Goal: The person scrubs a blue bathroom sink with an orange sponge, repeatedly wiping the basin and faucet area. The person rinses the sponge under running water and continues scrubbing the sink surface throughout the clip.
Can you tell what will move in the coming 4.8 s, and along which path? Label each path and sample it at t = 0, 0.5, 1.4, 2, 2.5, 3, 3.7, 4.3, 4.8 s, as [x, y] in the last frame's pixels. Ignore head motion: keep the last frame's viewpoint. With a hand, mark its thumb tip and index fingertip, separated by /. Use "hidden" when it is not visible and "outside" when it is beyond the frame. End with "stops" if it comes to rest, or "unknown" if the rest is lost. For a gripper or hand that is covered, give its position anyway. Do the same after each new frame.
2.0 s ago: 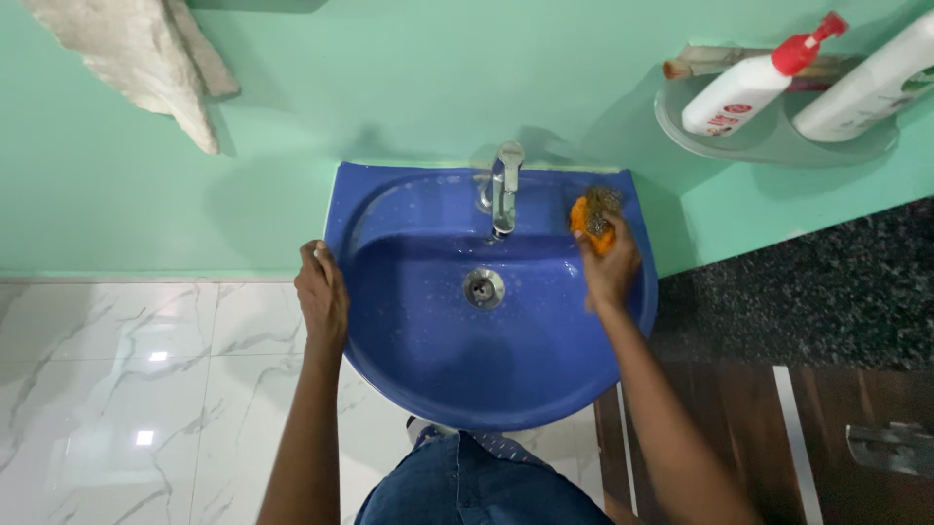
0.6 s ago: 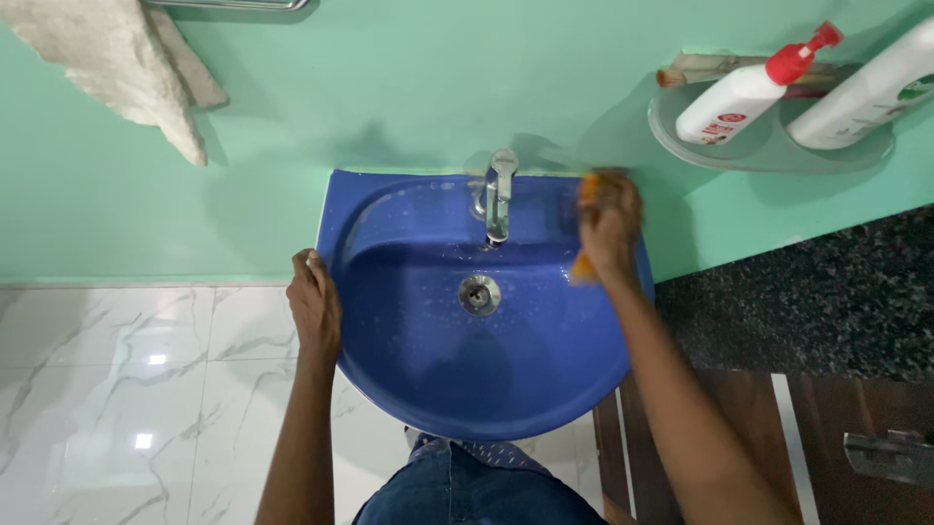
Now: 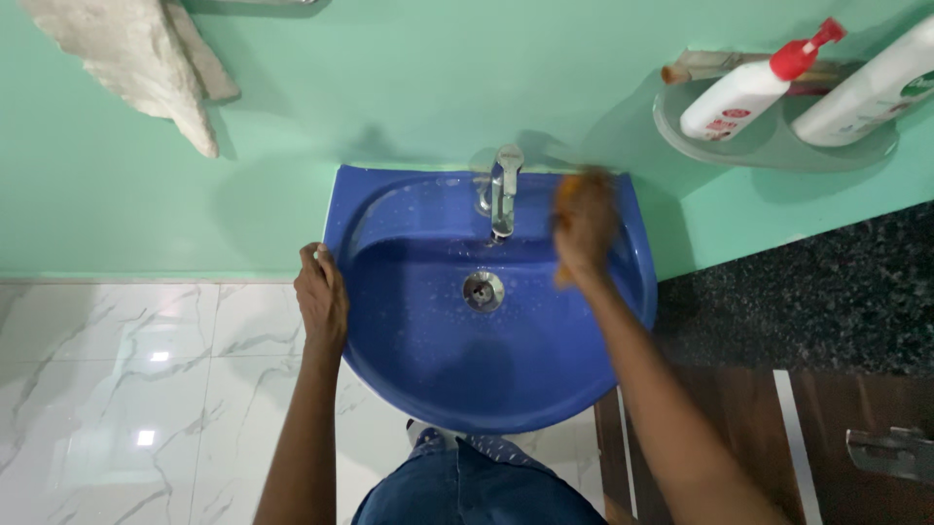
orange sponge with steel wool scrubber: [578, 195] [610, 264] [623, 281] [407, 406] [448, 383] [551, 315] [449, 368] [410, 371] [315, 191]
left hand: [320, 244]/[325, 249] [316, 243]/[322, 247] [316, 248]/[322, 251] [313, 254]/[317, 253] [316, 252]/[319, 252] [311, 252]/[318, 253] [314, 257]/[324, 258] [298, 257]/[309, 249] [201, 283]/[245, 266]
right hand: [551, 212]/[579, 172] [601, 276]/[625, 231] [622, 292]/[620, 255] [399, 439]/[386, 383] [427, 390]/[439, 387] [535, 313]/[539, 316] [436, 378]/[441, 376] [407, 392]/[421, 359] [311, 223]/[300, 192]

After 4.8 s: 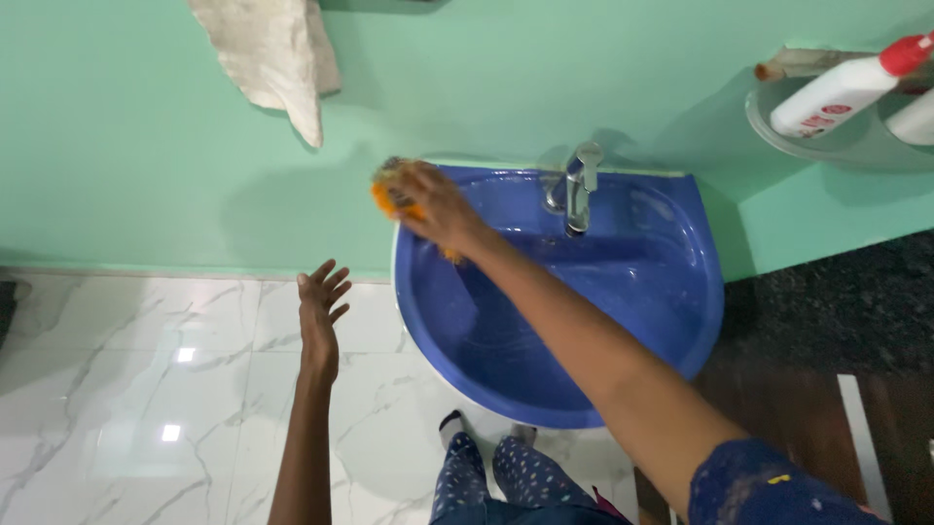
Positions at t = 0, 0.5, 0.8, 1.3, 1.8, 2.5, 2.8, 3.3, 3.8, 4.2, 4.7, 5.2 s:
orange sponge with steel wool scrubber: [397, 191] [398, 208] [507, 412] [630, 389] [486, 383] [620, 340] [505, 386] [559, 384] [644, 329] [599, 367] [533, 385] [542, 379]
left hand: [299, 274]/[328, 261] [311, 266]/[338, 256] [321, 282]/[344, 266] [406, 280]/[382, 266] [418, 275]/[396, 269] [416, 279]/[398, 273] [414, 274]/[397, 266] [420, 274]/[400, 272] [423, 273]/[405, 273] [418, 272]/[399, 267] [420, 276]/[402, 273] [414, 279]/[392, 256]
right hand: [391, 222]/[384, 192] [397, 243]/[393, 198] [520, 446]/[492, 425] [637, 418]/[611, 388] [497, 406]/[481, 373] [606, 361]/[603, 346] [527, 402]/[515, 377] [542, 395]/[537, 384] [630, 353]/[633, 340] [599, 382]/[582, 361] [538, 400]/[531, 367] [540, 400]/[534, 363]

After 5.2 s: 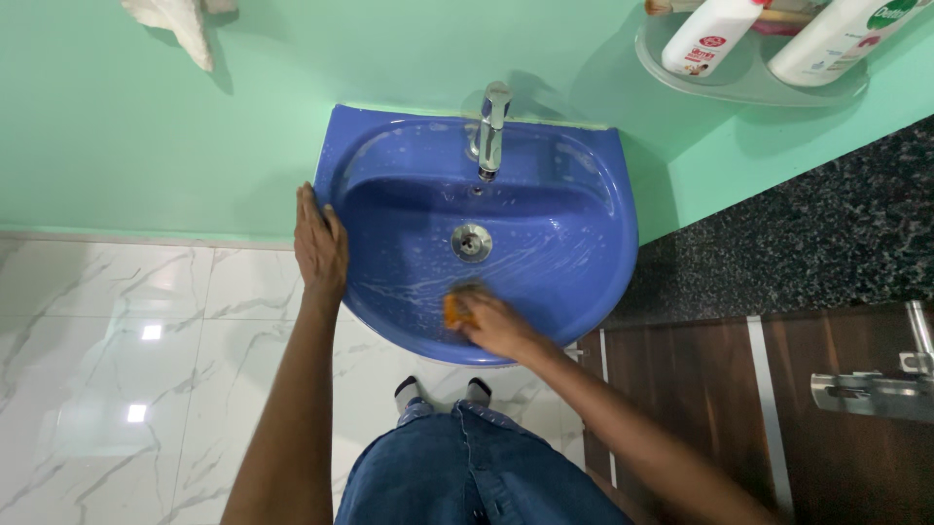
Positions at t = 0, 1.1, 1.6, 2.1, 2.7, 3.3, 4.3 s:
orange sponge with steel wool scrubber: [463, 306] [468, 315] [484, 305] [461, 308] [447, 319] [451, 322] [494, 304]
right hand: [460, 326]/[455, 293] [469, 341]/[462, 304] [502, 329]/[493, 296] [475, 333]/[467, 299] [464, 335]/[451, 310] [461, 342]/[452, 316] [497, 324]/[497, 292]

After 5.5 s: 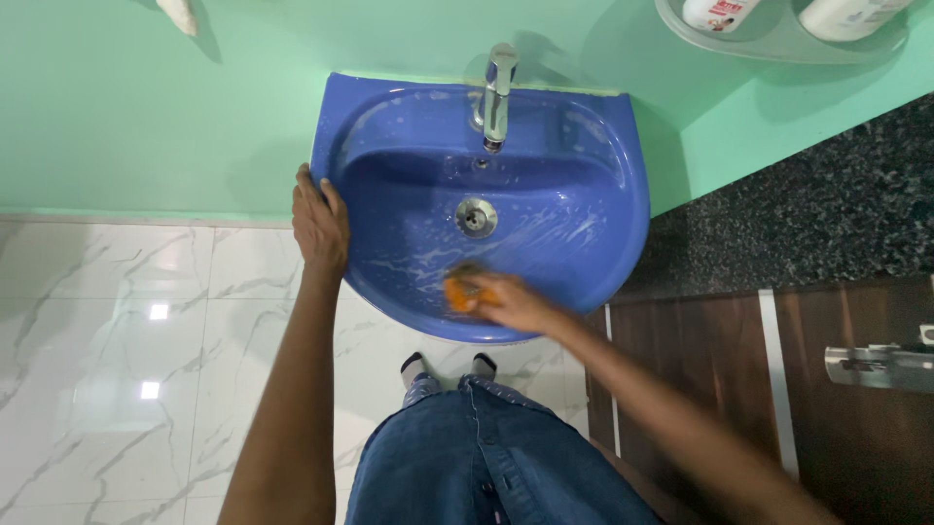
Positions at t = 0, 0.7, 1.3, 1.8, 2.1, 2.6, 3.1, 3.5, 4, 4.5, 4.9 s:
orange sponge with steel wool scrubber: [468, 290] [469, 287] [503, 280] [516, 274] [546, 246] [563, 226] [549, 237] [461, 289] [476, 286] [522, 267] [593, 211]
right hand: [466, 306]/[461, 281] [476, 311]/[463, 285] [516, 303]/[498, 272] [533, 299]/[508, 273] [554, 276]/[532, 247] [561, 258]/[552, 234] [545, 258]/[537, 239] [471, 312]/[459, 286] [481, 301]/[457, 275] [519, 279]/[511, 268] [576, 233]/[575, 221]

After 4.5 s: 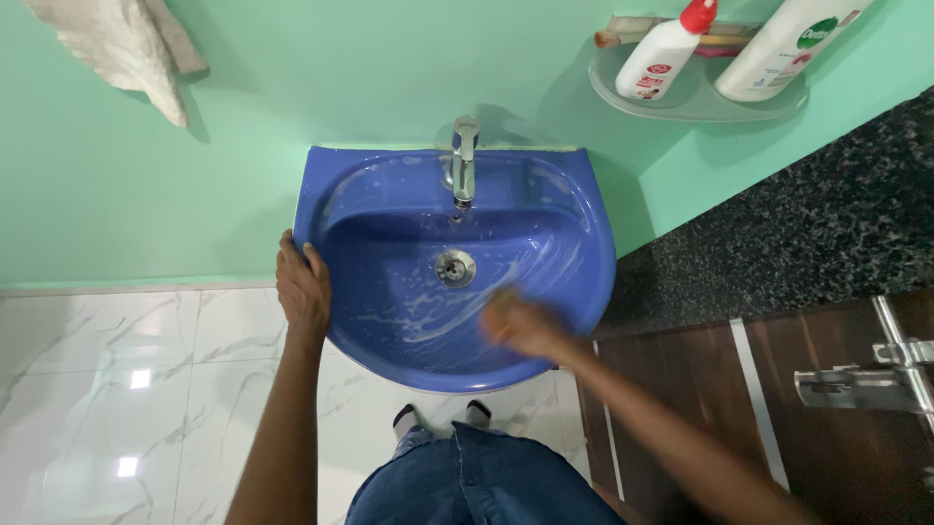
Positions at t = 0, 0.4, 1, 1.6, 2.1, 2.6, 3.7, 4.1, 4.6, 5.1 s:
orange sponge with steel wool scrubber: [501, 315] [561, 258] [544, 282] [534, 279] [441, 320] [374, 313] [498, 314] [548, 289] [517, 319] [489, 337]
right hand: [499, 327]/[491, 317] [547, 280]/[546, 269] [532, 298]/[539, 304] [526, 297]/[520, 284] [457, 339]/[436, 327] [388, 336]/[382, 310] [493, 338]/[479, 327] [532, 304]/[537, 290] [505, 340]/[500, 321] [485, 350]/[478, 333]

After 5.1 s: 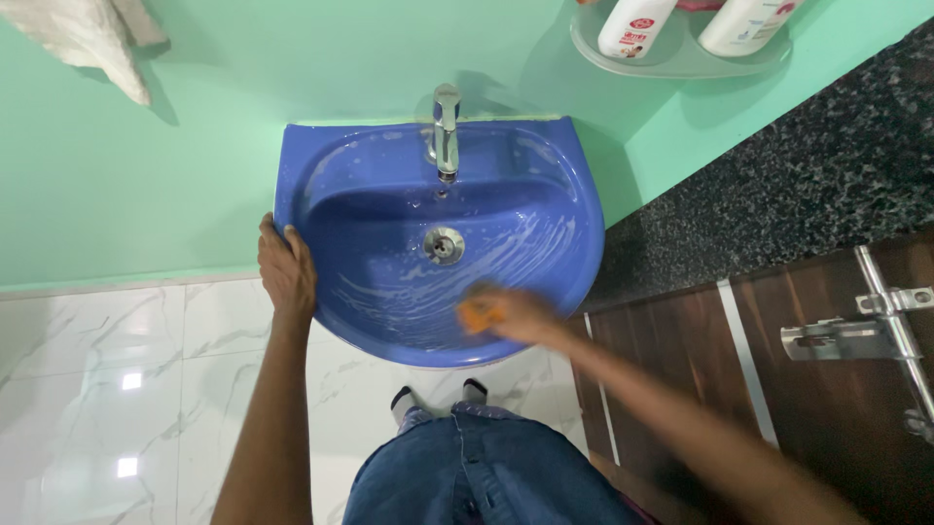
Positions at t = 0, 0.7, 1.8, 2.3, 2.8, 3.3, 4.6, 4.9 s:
orange sponge with steel wool scrubber: [480, 309] [543, 246] [548, 248] [554, 247] [498, 294] [415, 326] [445, 317] [504, 283]
right hand: [477, 322]/[469, 306] [547, 273]/[534, 247] [547, 275]/[532, 248] [540, 279]/[534, 252] [508, 313]/[495, 302] [429, 343]/[422, 317] [445, 335]/[438, 308] [497, 293]/[499, 283]

